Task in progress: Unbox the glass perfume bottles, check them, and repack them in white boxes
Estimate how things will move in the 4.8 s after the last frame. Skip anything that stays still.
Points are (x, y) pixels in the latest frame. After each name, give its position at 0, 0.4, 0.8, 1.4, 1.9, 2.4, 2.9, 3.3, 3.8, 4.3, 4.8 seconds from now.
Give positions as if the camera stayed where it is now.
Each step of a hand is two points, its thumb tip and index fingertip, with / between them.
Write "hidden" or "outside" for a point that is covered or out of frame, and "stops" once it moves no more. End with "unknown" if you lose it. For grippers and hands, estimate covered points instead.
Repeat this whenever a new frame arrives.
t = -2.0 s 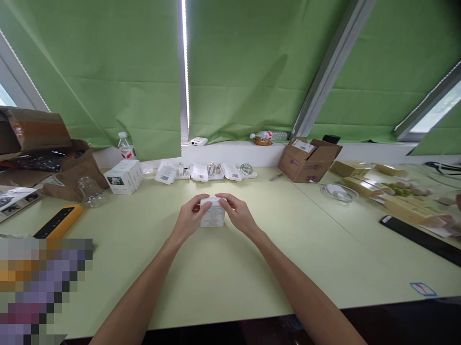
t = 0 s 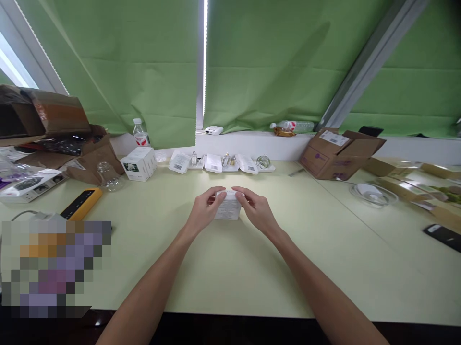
left hand: (225, 194)/(227, 192) (223, 194)/(227, 192) (225, 197)/(228, 190) (226, 198)/(229, 190) (226, 198)/(230, 192) (227, 198)/(231, 194) (226, 197)/(229, 192) (225, 195)/(230, 194) (224, 194)/(225, 194) (230, 200)/(233, 191) (236, 217)/(235, 190)
right hand: (239, 195)/(232, 191) (238, 197)/(233, 190) (239, 199)/(234, 188) (239, 201)/(233, 190) (241, 199)/(234, 191) (241, 199)/(234, 193) (242, 199)/(236, 192) (243, 197)/(236, 194) (243, 193)/(236, 194) (243, 194)/(234, 203) (236, 206)/(228, 210)

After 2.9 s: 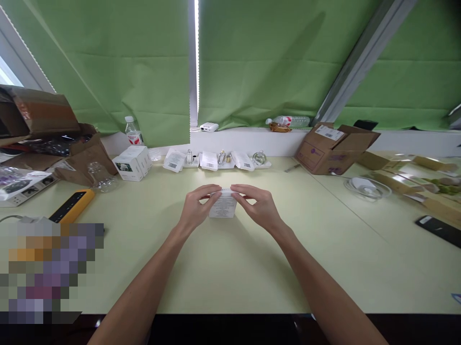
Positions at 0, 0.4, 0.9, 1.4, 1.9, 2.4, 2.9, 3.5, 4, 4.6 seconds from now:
white perfume box with red picture: (223, 203) (223, 203) (223, 203) (222, 205) (222, 204) (222, 201) (215, 195) (212, 192) (198, 186) (166, 181)
left hand: (220, 194)/(224, 190) (219, 192)/(224, 191) (218, 192)/(220, 192) (224, 198)/(227, 189) (231, 214)/(229, 188) (230, 210)/(226, 187) (225, 206)/(216, 183) (219, 204)/(213, 181) (205, 197)/(198, 176) (176, 191)/(163, 174)
right hand: (236, 196)/(230, 189) (238, 194)/(231, 191) (237, 190)/(231, 192) (237, 191)/(229, 201) (231, 204)/(223, 208) (231, 208)/(225, 209) (227, 209)/(222, 212) (228, 207)/(223, 210) stops

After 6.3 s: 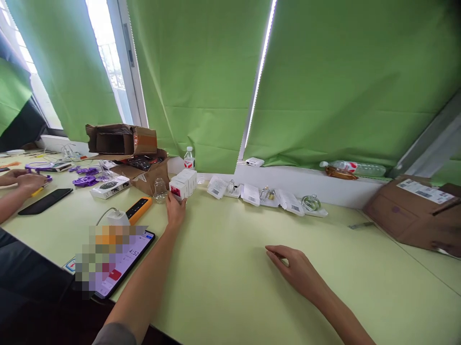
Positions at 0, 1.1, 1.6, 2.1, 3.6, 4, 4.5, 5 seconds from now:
flattened white box with barcode: (290, 202) (290, 202) (290, 202) (290, 202) (298, 227) (286, 233) (252, 229) (241, 235)
round glass perfume bottle: (311, 203) (311, 203) (311, 203) (311, 203) (330, 233) (321, 239) (284, 234) (272, 237)
white cardboard insert: (316, 212) (316, 212) (316, 212) (320, 211) (343, 249) (334, 255) (290, 247) (280, 250)
left hand: (185, 199)/(172, 190) (187, 198)/(181, 200) (200, 211)/(191, 217) (198, 213)/(191, 219) (199, 215)/(194, 220) (200, 215)/(195, 221) (209, 220)/(202, 227) (218, 223)/(210, 232)
right hand: (270, 253)/(264, 252) (286, 244)/(281, 239) (305, 237)/(300, 228) (305, 223)/(306, 210) (321, 254)/(314, 251) (309, 265)/(302, 255) (271, 261)/(268, 254) (266, 262)/(258, 259)

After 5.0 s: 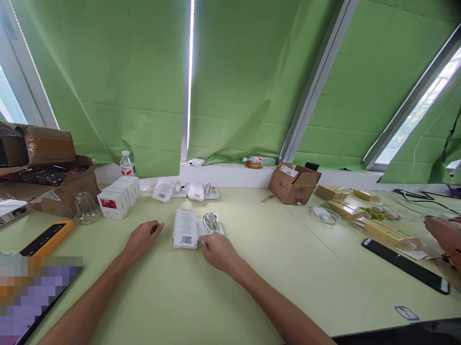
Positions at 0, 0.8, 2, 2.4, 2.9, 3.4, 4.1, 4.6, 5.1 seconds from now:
flattened white box with barcode: (186, 229) (186, 230) (192, 235) (195, 239) (194, 245) (195, 247) (186, 229) (188, 228) (191, 224)
round glass perfume bottle: (210, 222) (211, 219) (213, 219) (215, 218) (215, 217) (227, 214) stops
white cardboard insert: (210, 230) (214, 230) (214, 230) (214, 230) (219, 235) (223, 240) (208, 230) (208, 230) (212, 225)
left hand: (164, 225)/(157, 236) (180, 215)/(178, 224) (194, 234)/(192, 226) (196, 239)/(198, 230) (193, 246)/(200, 236) (194, 244)/(199, 238) (184, 226)/(182, 226) (188, 229)/(180, 222) (193, 237)/(185, 221)
right hand: (208, 245)/(202, 245) (205, 222)/(212, 210) (211, 222)/(216, 224) (212, 222)/(218, 224) (213, 221)/(219, 224) (226, 217)/(230, 220) (226, 213)/(236, 207) (226, 210)/(224, 211) (200, 240)/(199, 246)

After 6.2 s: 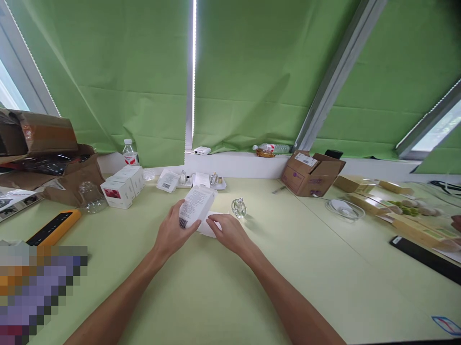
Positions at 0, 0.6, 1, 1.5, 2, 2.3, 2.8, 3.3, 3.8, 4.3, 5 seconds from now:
flattened white box with barcode: (195, 208) (202, 206) (201, 211) (204, 214) (204, 216) stops
left hand: (197, 220)/(186, 201) (201, 222)/(190, 199) (191, 211)/(193, 206) (196, 216)/(201, 211) (196, 217)/(197, 215) (196, 216)/(196, 215) (196, 216)/(197, 215) (195, 215)/(198, 215) stops
right hand: (211, 220)/(210, 229) (211, 214)/(208, 219) (212, 215)/(207, 218) (215, 212)/(207, 217) (213, 215)/(207, 220) (211, 217)/(208, 223) (212, 216)/(209, 222) (212, 215)/(210, 224) (212, 216)/(210, 224) (212, 216)/(208, 219) (208, 220)/(204, 218)

